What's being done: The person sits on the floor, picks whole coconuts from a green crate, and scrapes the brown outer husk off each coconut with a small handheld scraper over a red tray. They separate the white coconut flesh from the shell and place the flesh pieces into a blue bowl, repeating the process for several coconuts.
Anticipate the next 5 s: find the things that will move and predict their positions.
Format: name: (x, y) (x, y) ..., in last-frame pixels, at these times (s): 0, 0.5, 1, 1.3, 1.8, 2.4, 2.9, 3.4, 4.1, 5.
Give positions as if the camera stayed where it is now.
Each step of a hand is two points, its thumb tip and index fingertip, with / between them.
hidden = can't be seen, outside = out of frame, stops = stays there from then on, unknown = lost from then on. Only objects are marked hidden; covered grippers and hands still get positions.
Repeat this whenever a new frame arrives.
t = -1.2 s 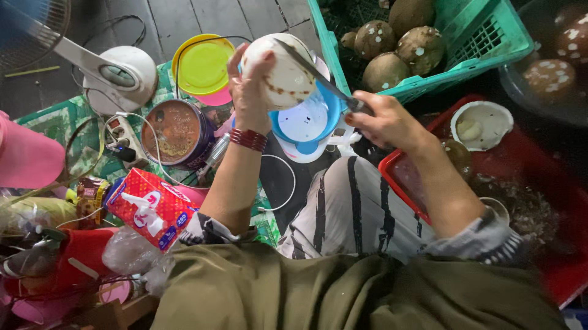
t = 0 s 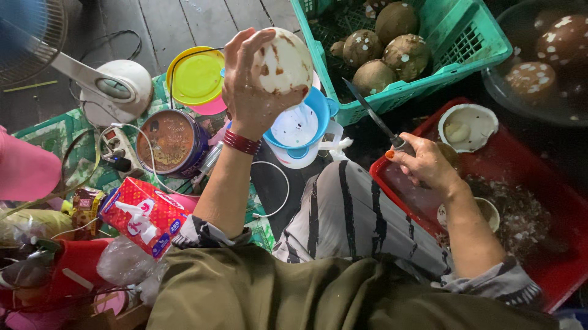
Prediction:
peeled white coconut: (280, 64) (290, 68) (435, 93) (480, 149) (497, 176) (484, 180) (472, 173) (479, 186) (526, 242) (529, 219)
long-bladed knife: (379, 121) (387, 132) (476, 149) (535, 195) (502, 223) (512, 213) (524, 227) (501, 187) (544, 286) (544, 286)
left hand: (302, 89)/(270, 34) (308, 95)/(292, 44) (383, 100)/(428, 88) (442, 124)/(483, 125) (463, 143)/(497, 146) (462, 144)/(503, 147) (461, 152)/(485, 142) (471, 171)/(473, 147) (511, 206)/(518, 206) (495, 217)/(515, 173)
right hand: (391, 154)/(392, 153) (394, 162)/(397, 167) (459, 207)/(448, 195) (524, 259)/(505, 257) (491, 231)/(486, 226) (506, 247)/(495, 245) (524, 264)/(510, 270) (496, 233)/(512, 229) (503, 281)/outside (557, 252)/outside

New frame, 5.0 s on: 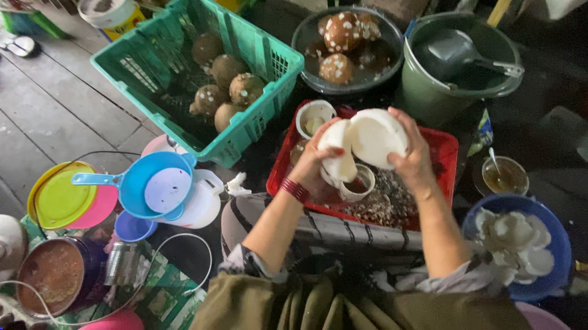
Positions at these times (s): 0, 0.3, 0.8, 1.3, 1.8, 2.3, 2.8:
peeled white coconut: (364, 143) (370, 156) (339, 148) (359, 159) (406, 144) (466, 203) (532, 264)
left hand: (341, 153)/(340, 119) (312, 153)/(340, 139) (302, 127)/(337, 118) (341, 172)/(342, 129) (318, 159)/(325, 130) (414, 195)/(407, 164) (384, 192)/(386, 171)
right hand: (392, 154)/(392, 110) (415, 147)/(403, 123) (367, 148)/(365, 138) (368, 169)/(374, 142) (408, 145)/(407, 130) (480, 215)/(466, 202) (556, 266)/(535, 260)

